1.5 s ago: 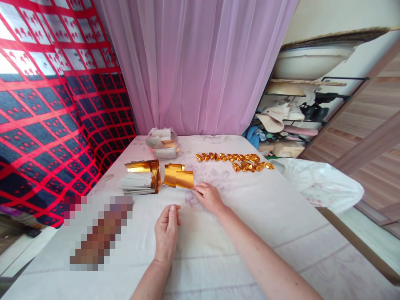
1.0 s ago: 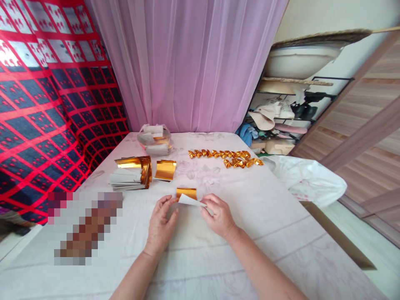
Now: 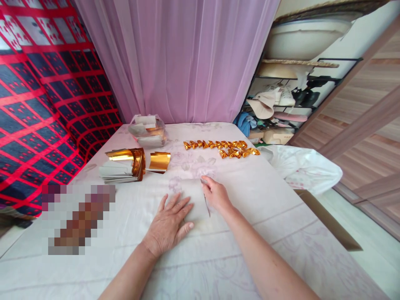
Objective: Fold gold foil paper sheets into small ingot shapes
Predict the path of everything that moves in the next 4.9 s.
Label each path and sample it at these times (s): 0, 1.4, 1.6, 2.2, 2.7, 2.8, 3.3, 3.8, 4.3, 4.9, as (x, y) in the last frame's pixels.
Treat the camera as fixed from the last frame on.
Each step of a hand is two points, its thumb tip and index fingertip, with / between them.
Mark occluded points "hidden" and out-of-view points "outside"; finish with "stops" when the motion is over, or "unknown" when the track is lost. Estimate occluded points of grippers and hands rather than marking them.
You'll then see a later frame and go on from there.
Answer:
gold foil paper sheet: (193, 200) (190, 214) (190, 216) (192, 215) (191, 212) (191, 212) (190, 213) (190, 214) (191, 216) (188, 219)
left hand: (192, 226)/(194, 206) (189, 245)/(191, 222) (182, 232)/(188, 225) (184, 230)/(190, 213) (197, 247)/(199, 220) (197, 246)/(199, 219) (198, 248)/(199, 219) (197, 247)/(199, 221) (197, 247)/(200, 223) (179, 215)/(178, 209)
right hand: (202, 185)/(199, 177) (203, 220)/(200, 222) (203, 224)/(198, 224) (204, 215)/(200, 209) (204, 214)/(201, 204) (204, 214)/(200, 206) (203, 215)/(196, 210) (203, 216)/(198, 213) (200, 207)/(199, 205) (198, 211)/(196, 210)

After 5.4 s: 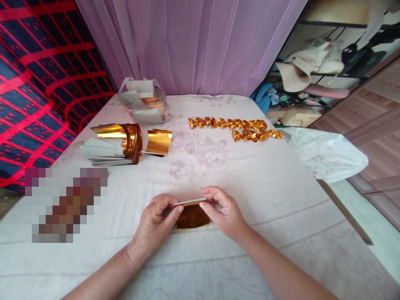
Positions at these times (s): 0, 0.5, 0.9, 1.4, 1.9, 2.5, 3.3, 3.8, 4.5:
left hand: (180, 205)/(179, 210) (180, 205)/(178, 211) (180, 205)/(179, 210) (178, 204)/(178, 211) (178, 204)/(178, 209) (178, 201)/(178, 206) (178, 201)/(177, 201) (181, 204)/(181, 201) (186, 214)/(181, 200)
right hand: (202, 203)/(201, 195) (204, 201)/(201, 200) (204, 201)/(202, 202) (205, 200)/(203, 202) (205, 200)/(202, 202) (204, 198)/(202, 203) (203, 199)/(196, 203) (205, 200)/(195, 202) (199, 211)/(194, 201)

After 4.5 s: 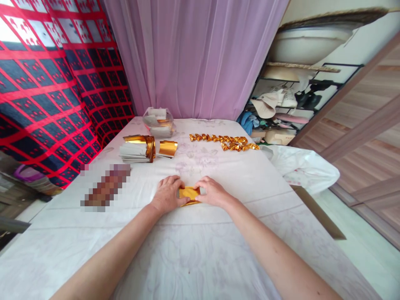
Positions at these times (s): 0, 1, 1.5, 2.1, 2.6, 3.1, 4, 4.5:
left hand: (187, 199)/(183, 189) (185, 198)/(182, 187) (185, 200)/(183, 188) (185, 201)/(182, 190) (190, 204)/(184, 190) (184, 206)/(183, 191) (179, 207)/(183, 191) (180, 207)/(183, 190)
right hand: (197, 198)/(193, 190) (193, 200)/(193, 191) (205, 202)/(194, 189) (195, 221)/(191, 203) (196, 224)/(192, 205) (198, 223)/(193, 206) (199, 223)/(193, 207) (187, 210)/(186, 193)

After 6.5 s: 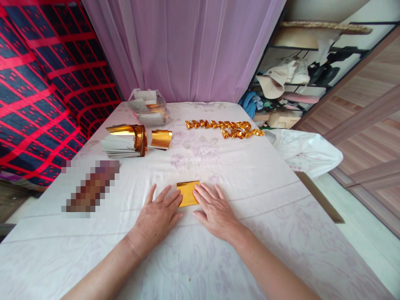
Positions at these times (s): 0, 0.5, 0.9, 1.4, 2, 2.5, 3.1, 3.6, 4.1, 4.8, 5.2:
left hand: (181, 212)/(185, 198) (183, 205)/(182, 205) (182, 202)/(183, 203) (182, 200)/(181, 202) (180, 195)/(179, 199) (180, 194)/(178, 200) (180, 195)/(177, 201) (180, 195)/(177, 201) (179, 195)/(177, 197) (180, 204)/(189, 197) (180, 209)/(189, 199)
right hand: (194, 211)/(191, 192) (194, 210)/(191, 193) (198, 205)/(194, 200) (202, 196)/(201, 199) (202, 194)/(202, 197) (201, 193)/(202, 197) (202, 193)/(203, 197) (202, 193)/(204, 197) (202, 194)/(199, 195) (195, 194)/(197, 193) (201, 192)/(197, 192)

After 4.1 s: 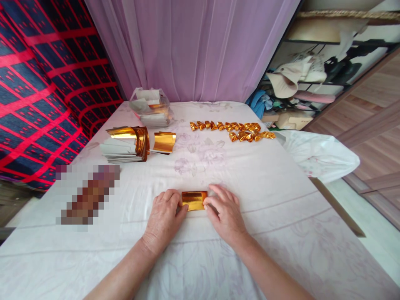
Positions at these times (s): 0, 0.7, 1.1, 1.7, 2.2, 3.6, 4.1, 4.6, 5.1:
left hand: (183, 205)/(182, 207) (185, 215)/(195, 208) (185, 222)/(195, 210) (189, 220)/(197, 206) (191, 221)/(197, 206) (189, 225)/(190, 207) (185, 225)/(190, 208) (186, 226)/(192, 212) (189, 213)/(192, 211)
right hand: (209, 204)/(205, 205) (201, 203)/(203, 203) (208, 202)/(203, 201) (199, 216)/(197, 201) (202, 216)/(203, 198) (202, 219)/(202, 198) (198, 227)/(194, 205) (202, 222)/(199, 205) (212, 202)/(209, 194)

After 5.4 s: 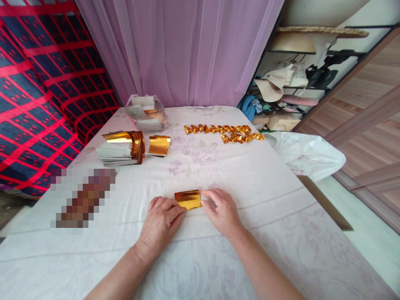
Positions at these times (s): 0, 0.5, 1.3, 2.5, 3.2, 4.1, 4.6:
gold foil paper sheet: (188, 199) (188, 201) (189, 200) (188, 213) (192, 207) stops
left hand: (182, 211)/(186, 211) (183, 212)/(187, 211) (176, 208)/(174, 204) (176, 208)/(174, 194) (189, 226)/(191, 207) (192, 232)/(193, 212) (191, 229)/(193, 213)
right hand: (204, 200)/(201, 194) (202, 198)/(199, 196) (204, 196)/(203, 200) (201, 202)/(199, 207) (203, 199)/(202, 198) (207, 200)/(198, 200) (212, 201)/(200, 200)

